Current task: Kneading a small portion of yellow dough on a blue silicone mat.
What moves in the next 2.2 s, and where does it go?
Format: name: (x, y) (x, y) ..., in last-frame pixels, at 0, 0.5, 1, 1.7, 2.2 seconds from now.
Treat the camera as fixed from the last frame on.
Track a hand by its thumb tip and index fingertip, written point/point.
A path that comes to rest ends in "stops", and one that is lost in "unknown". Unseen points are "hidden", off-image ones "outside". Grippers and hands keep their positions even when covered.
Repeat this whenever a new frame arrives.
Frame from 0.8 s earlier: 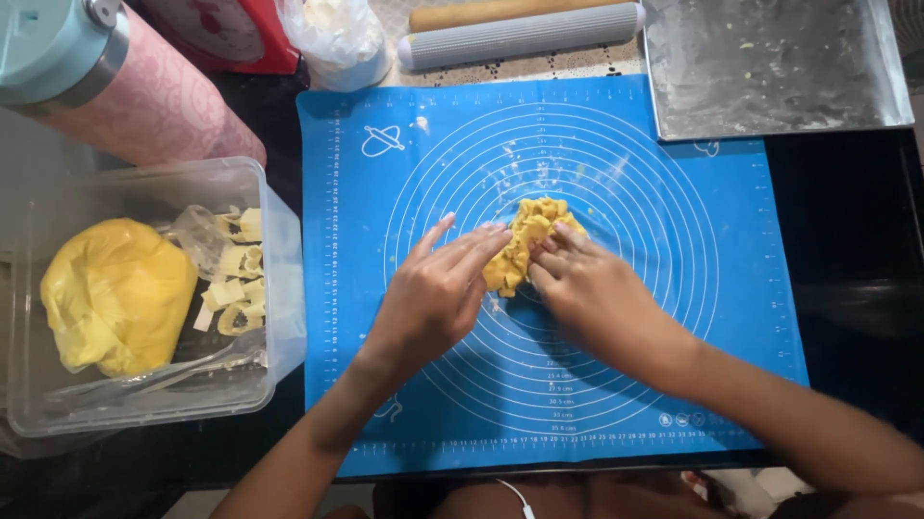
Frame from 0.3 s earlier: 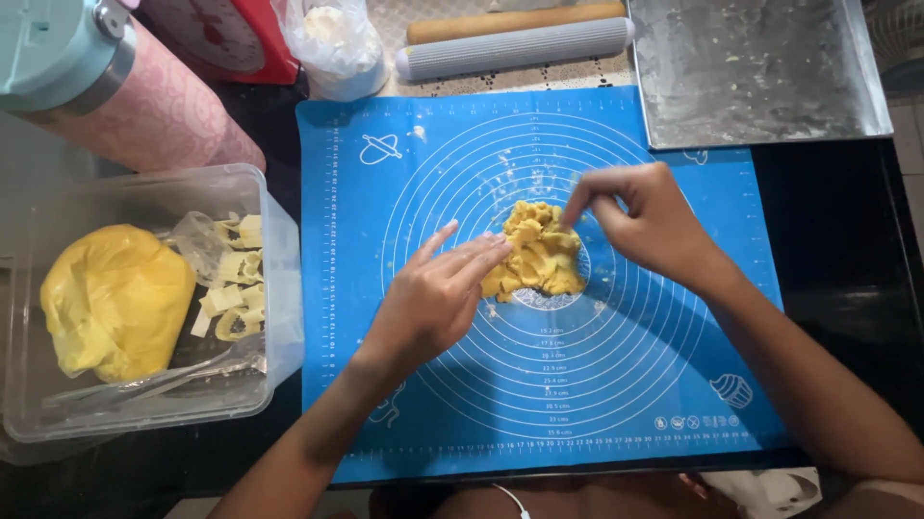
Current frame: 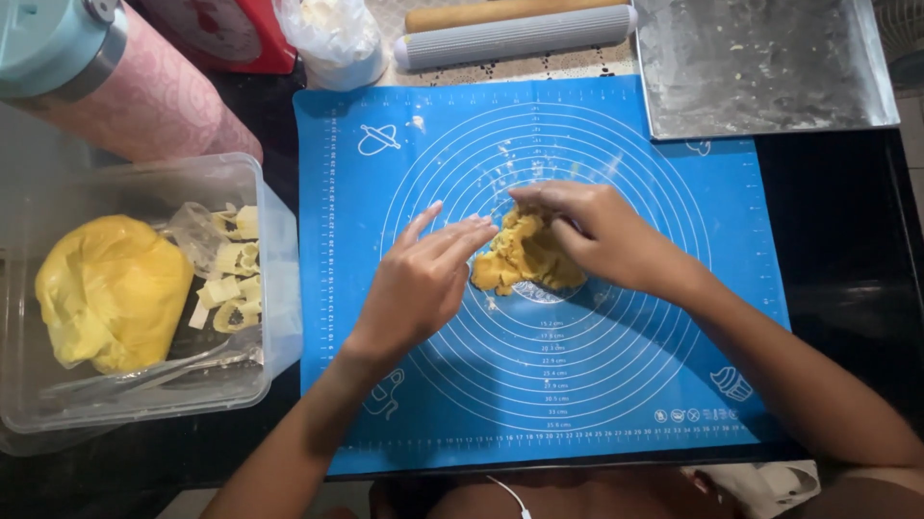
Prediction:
left hand: (462, 255)/(500, 226) (465, 254)/(503, 226) (465, 254)/(500, 225) (461, 254)/(480, 254) (463, 254)/(481, 252)
right hand: (559, 217)/(514, 198) (563, 311)/(535, 279) (517, 301)/(521, 262) (617, 293)/(596, 279) (602, 280)/(555, 250)

